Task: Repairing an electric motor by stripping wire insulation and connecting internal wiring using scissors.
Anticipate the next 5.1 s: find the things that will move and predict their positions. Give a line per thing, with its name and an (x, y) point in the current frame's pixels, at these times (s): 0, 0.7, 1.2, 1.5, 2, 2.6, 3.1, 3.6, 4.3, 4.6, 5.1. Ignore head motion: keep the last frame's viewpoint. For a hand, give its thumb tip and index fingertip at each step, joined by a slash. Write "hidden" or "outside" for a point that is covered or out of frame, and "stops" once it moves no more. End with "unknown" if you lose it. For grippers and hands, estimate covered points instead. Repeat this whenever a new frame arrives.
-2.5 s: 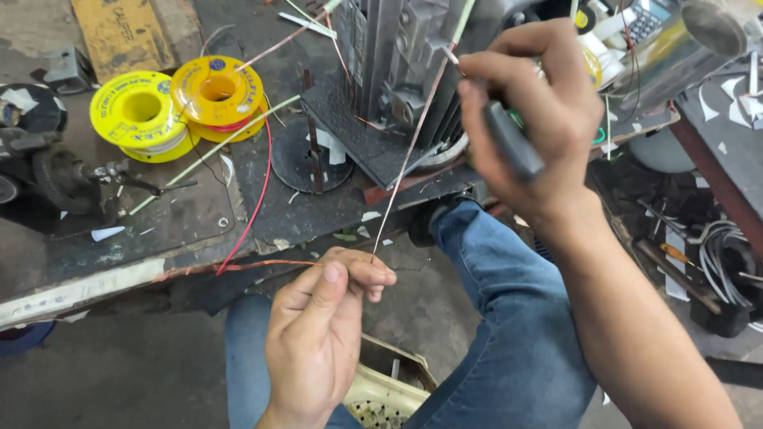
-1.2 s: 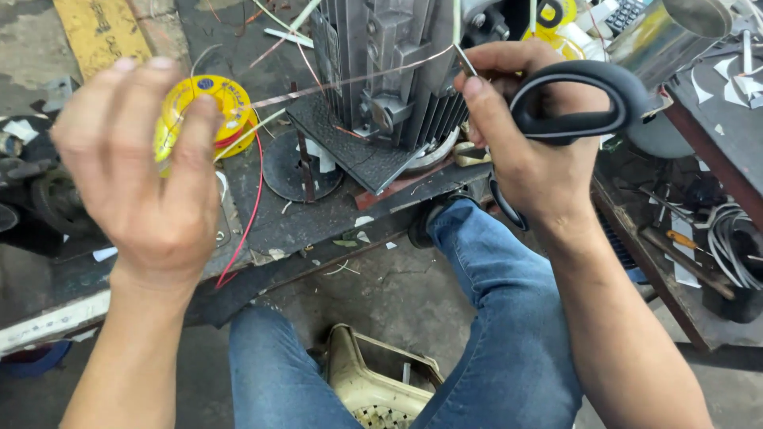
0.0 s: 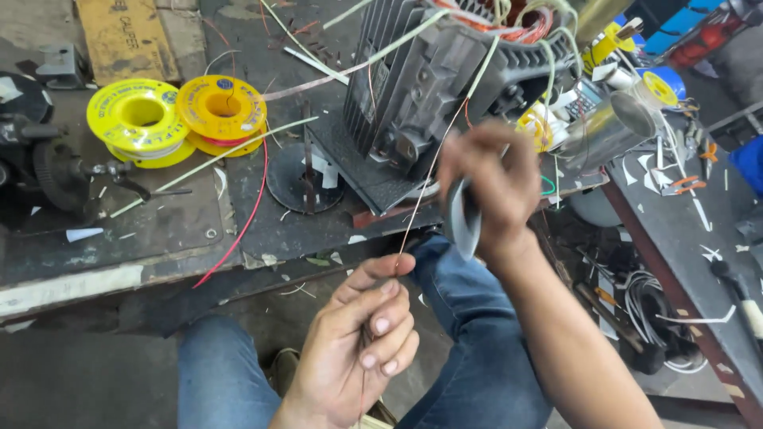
black and grey scissors: (465, 209) (498, 162) (484, 174) (471, 212) (442, 270) (522, 177) (548, 166) (522, 187) (480, 165) (472, 183) (474, 212)
thin copper lead wire: (418, 205) (412, 193) (406, 189) (397, 193) (400, 186) (461, 180) (448, 159) (384, 154) (408, 176) (411, 181) (404, 183)
left hand: (391, 287)/(410, 262) (382, 283)/(400, 261) (367, 277)/(384, 254) (362, 273)/(375, 266) (369, 281)/(374, 271) (403, 266)/(437, 240) (387, 245)/(369, 245) (305, 203)/(321, 219) (336, 247)/(361, 256) (348, 255)/(374, 258) (343, 246)/(364, 249)
right hand: (450, 142)/(452, 138) (475, 117)/(476, 117) (463, 135)/(463, 140) (439, 173)/(435, 166) (412, 231)/(402, 219) (490, 132)/(497, 111) (519, 130)/(525, 115) (490, 152)/(498, 134) (472, 127)/(473, 115) (469, 125)/(467, 118) (441, 170)/(440, 164)

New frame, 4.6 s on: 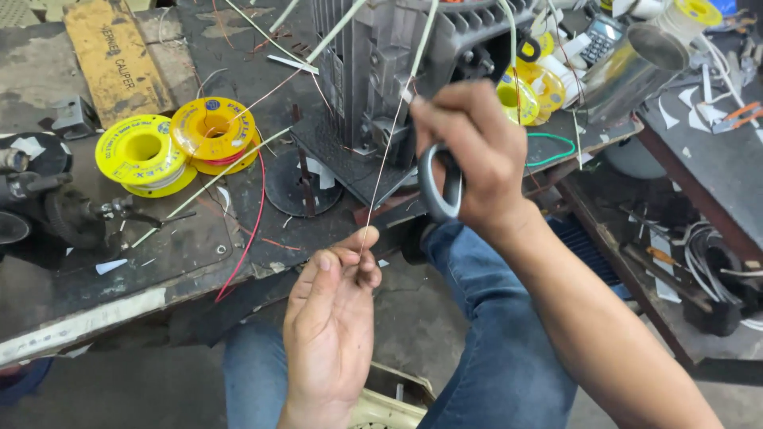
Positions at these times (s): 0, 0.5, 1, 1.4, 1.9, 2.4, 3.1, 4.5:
black and grey scissors: (439, 169) (446, 199) (435, 208) (406, 245) (475, 189) (477, 196) (479, 196) (455, 192)
thin copper lead wire: (380, 176) (378, 179) (374, 187) (374, 180) (374, 175) (368, 151) hidden hidden
thin copper lead wire: (415, 102) (415, 102) (415, 102) (415, 102) (415, 102) (412, 134) (433, 131) (397, 120)
left hand: (327, 260)/(354, 260) (327, 251)/(347, 251) (332, 250)/(346, 249) (347, 251)/(355, 258) (352, 258)/(357, 252) (340, 225)/(351, 204) (419, 106)/(420, 127) (388, 164)/(397, 138)
right hand: (424, 109)/(421, 102) (405, 160)/(402, 155) (401, 185)/(390, 168) (386, 179)/(386, 172) (427, 165)/(421, 120) (434, 168)/(417, 164) (421, 186)/(442, 203) (432, 144)/(424, 124)

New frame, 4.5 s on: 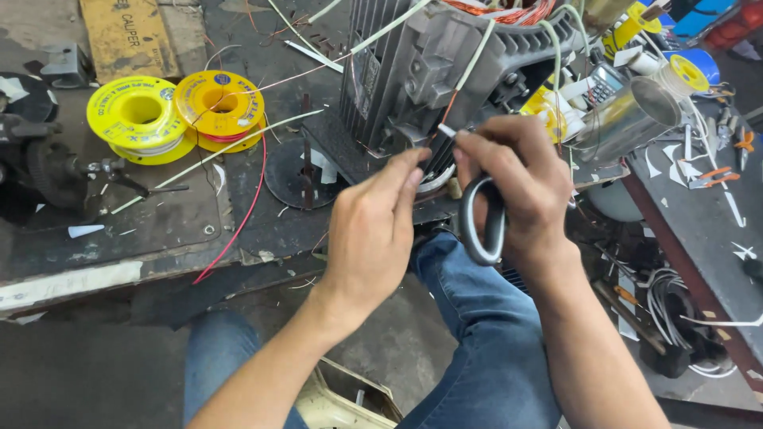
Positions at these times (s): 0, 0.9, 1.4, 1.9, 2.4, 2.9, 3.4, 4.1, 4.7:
black and grey scissors: (480, 209) (480, 171) (518, 117) (474, 196) (485, 211) (468, 228) (454, 230) (519, 165) (530, 157)
thin copper lead wire: (439, 129) (435, 157) (436, 129) (429, 115) (433, 118) (420, 123) (418, 126) (429, 119) (444, 135)
left hand: (416, 171)/(426, 147) (409, 204)/(425, 187) (416, 242)/(428, 213) (443, 255)/(433, 205) (438, 264)/(442, 206) (368, 197)/(397, 195) (367, 207)/(397, 202) (389, 202)/(414, 202) (384, 209)/(414, 173)
right hand: (466, 158)/(459, 137) (463, 110)/(465, 107) (466, 101)/(474, 102) (461, 191)/(454, 143) (459, 157)/(451, 143) (449, 164)/(448, 147) (445, 161)/(444, 142) (492, 119)/(511, 68) (480, 131)/(494, 93)

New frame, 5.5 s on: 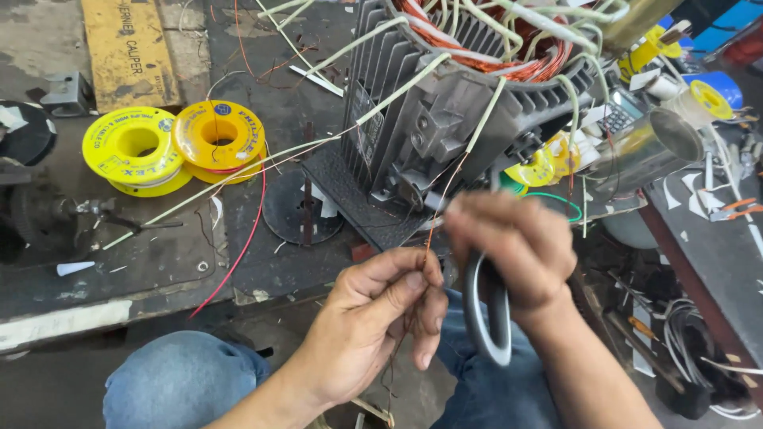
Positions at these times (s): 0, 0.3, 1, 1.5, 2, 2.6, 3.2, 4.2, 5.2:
black and grey scissors: (486, 292) (496, 255) (571, 233) (571, 241) (473, 257) (458, 273) (488, 231) (462, 262) (522, 241)
thin copper lead wire: (433, 226) (434, 227) (444, 211) (394, 192) (415, 204) (412, 206) (411, 205) (412, 210) (406, 202)
left hand: (425, 278)/(439, 286) (420, 278)/(437, 285) (416, 270)/(444, 243) (395, 224)/(388, 216) (386, 228)/(409, 232) (374, 224)/(397, 234) (385, 232)/(404, 232) (368, 228)/(396, 235) (407, 256)/(395, 241)
right hand: (455, 221)/(459, 207) (464, 186)/(469, 184) (522, 193)/(520, 182) (515, 188)/(521, 182) (458, 208)/(459, 178) (448, 232)/(446, 182) (467, 160)/(464, 155) (451, 197)/(451, 173) (481, 181)/(480, 175)

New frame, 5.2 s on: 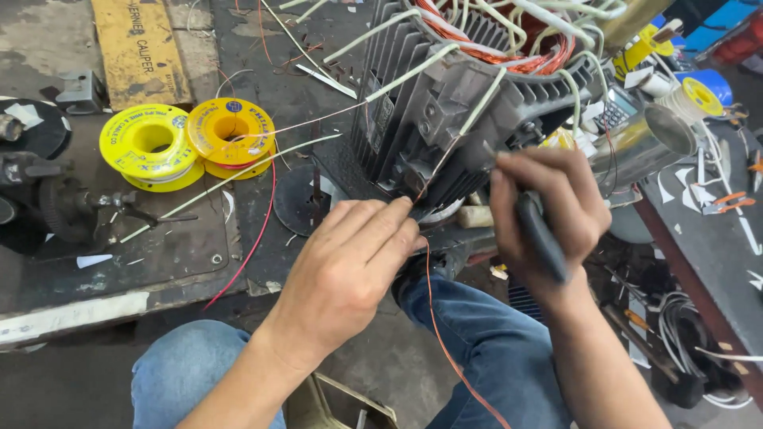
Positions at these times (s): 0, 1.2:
black and grey scissors: (533, 226) (529, 207)
left hand: (425, 242)/(413, 228) (417, 225)/(424, 225)
right hand: (493, 171)/(492, 166) (482, 171)/(505, 120)

